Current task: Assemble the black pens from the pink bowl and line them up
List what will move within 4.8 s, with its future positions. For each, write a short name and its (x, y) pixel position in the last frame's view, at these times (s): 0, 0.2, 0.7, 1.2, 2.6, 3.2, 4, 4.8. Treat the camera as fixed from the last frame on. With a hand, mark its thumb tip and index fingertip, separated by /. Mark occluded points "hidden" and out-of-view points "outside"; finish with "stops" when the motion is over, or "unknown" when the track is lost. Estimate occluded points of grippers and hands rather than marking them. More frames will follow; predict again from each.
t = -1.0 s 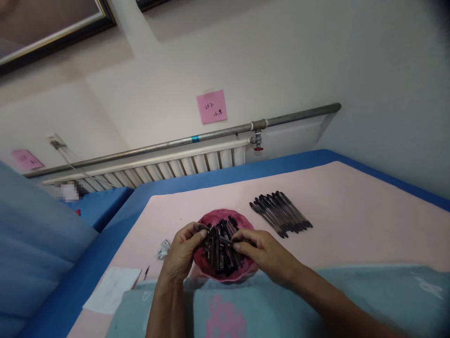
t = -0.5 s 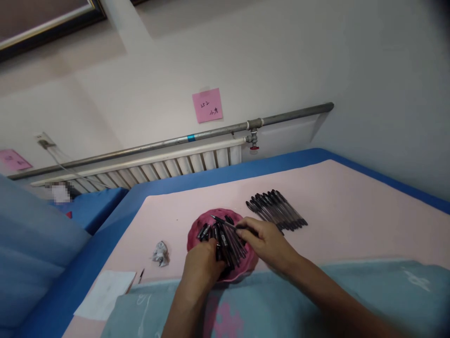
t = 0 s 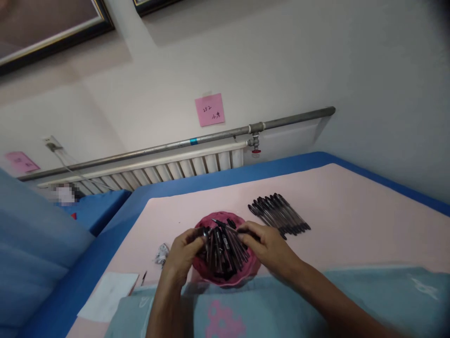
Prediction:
black pen: (238, 231) (238, 237) (233, 241) (225, 238) hidden hidden hidden hidden
black pen cap: (202, 233) (195, 228) (196, 227) (207, 228) hidden hidden hidden hidden
left hand: (208, 237)/(209, 233) (193, 228)/(191, 225) (197, 226)/(194, 226) (215, 231)/(211, 231) (231, 252)/(223, 242) (224, 254)/(220, 244) (214, 245)/(213, 245) (232, 256)/(233, 261)
right hand: (241, 233)/(236, 236) (238, 239)/(232, 241) (237, 242)/(232, 246) (237, 244)/(232, 246) (244, 241)/(241, 238) (240, 247)/(241, 240) (243, 243)/(241, 238) (241, 223)/(239, 226)

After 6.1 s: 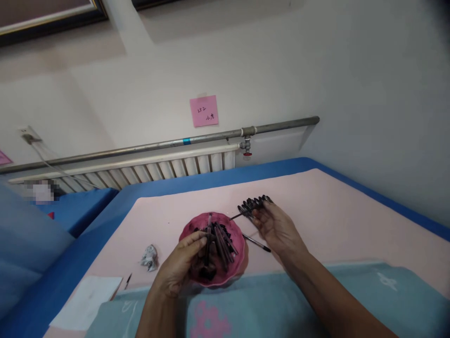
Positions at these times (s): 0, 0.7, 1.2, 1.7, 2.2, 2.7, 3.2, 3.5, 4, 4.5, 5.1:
black pen with clear barrel: (209, 237) (214, 238) (214, 243) (202, 232) (194, 226) (188, 224) (197, 228) (197, 229) (202, 231) stops
thin black ink refill: (241, 214) (236, 217) (234, 226) hidden hidden hidden hidden hidden hidden hidden hidden
left hand: (208, 239)/(210, 234) (211, 243)/(215, 239) (213, 244)/(215, 246) (204, 234)/(204, 231) (199, 230)/(199, 227) (194, 226)/(194, 224) (202, 228)/(197, 225) (203, 228)/(197, 225) (206, 229)/(200, 226) stops
right hand: (262, 200)/(265, 203) (260, 202)/(262, 203) (251, 207)/(250, 211) (233, 232)/(228, 231) (229, 227)/(226, 229) (226, 231)/(219, 227) (223, 233)/(223, 229) (222, 235)/(222, 233) (221, 238)/(219, 234) (224, 239)/(220, 243) (223, 243)/(222, 245)

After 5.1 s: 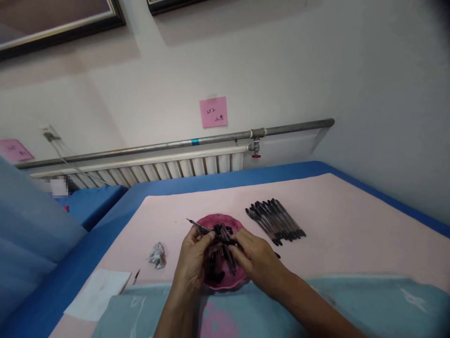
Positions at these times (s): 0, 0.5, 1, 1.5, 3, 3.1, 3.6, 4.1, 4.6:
black pen with clear barrel: (212, 234) (214, 236) (231, 240) (241, 236) stops
left hand: (217, 230)/(211, 229) (217, 233)/(212, 232) (235, 252)/(234, 231) (187, 240)/(191, 239) (200, 251)/(199, 251) (200, 249)/(198, 248) (216, 253)/(218, 249) (206, 250)/(209, 250) (210, 261)/(221, 261)
right hand: (233, 245)/(231, 248) (230, 249)/(231, 254) (233, 242)/(230, 245) (240, 231)/(237, 235) stops

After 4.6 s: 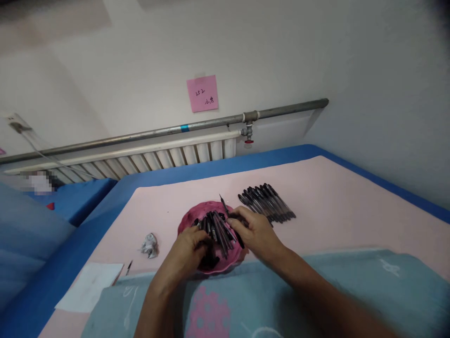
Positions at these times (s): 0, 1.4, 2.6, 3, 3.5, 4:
black pen with clear barrel: (231, 223) (223, 240) (223, 239) (223, 239) (226, 244) (229, 229)
left hand: (202, 248)/(213, 247) (191, 219)/(189, 214) (197, 220)/(195, 216) (200, 219)/(200, 218) (211, 222)/(209, 220) (186, 215)/(186, 213)
right hand: (230, 218)/(227, 220) (217, 240)/(213, 247) (218, 241)/(213, 246) (217, 241)/(214, 245) (219, 236)/(215, 239) (226, 223)/(223, 224)

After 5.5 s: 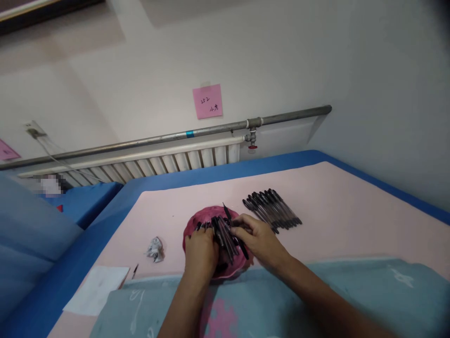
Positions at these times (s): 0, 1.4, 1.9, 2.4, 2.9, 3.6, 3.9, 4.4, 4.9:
black pen with clear barrel: (236, 232) (232, 243) (231, 243) (230, 244) (230, 243) (230, 245) (232, 258) (235, 234) (236, 232)
left hand: (214, 240)/(217, 238) (208, 222)/(207, 221) (211, 224)/(210, 221) (209, 221)/(209, 220) (210, 223)/(209, 225) (210, 225)/(209, 226) (210, 225)/(208, 224) (184, 218)/(183, 216) (192, 221)/(192, 216)
right hand: (234, 228)/(230, 227) (228, 243)/(222, 244) (227, 244)/(222, 247) (225, 245)/(221, 247) (226, 246)/(220, 247) (225, 247)/(221, 251) (223, 249)/(218, 252) (234, 227)/(227, 230) (233, 227)/(227, 226)

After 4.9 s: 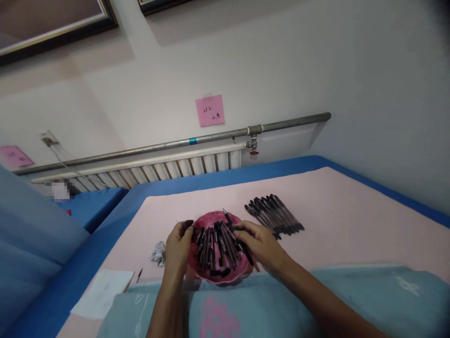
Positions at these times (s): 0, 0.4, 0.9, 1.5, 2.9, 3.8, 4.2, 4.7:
black pen with clear barrel: (238, 237) (238, 237) (235, 243) (234, 248) (261, 237) hidden hidden hidden
left hand: (195, 225)/(195, 221) (198, 242)/(204, 243) (199, 228)/(199, 221) (210, 229)/(206, 224) (207, 229)/(208, 227) (209, 234)/(209, 229) (205, 232)/(208, 230) (214, 246)/(215, 246)
right hand: (235, 231)/(229, 231) (235, 231)/(230, 232) (232, 239)/(225, 237) (231, 252)/(224, 253) (264, 235)/(261, 237) (235, 243)/(231, 239) (239, 235)/(232, 229) (241, 232)/(235, 224)

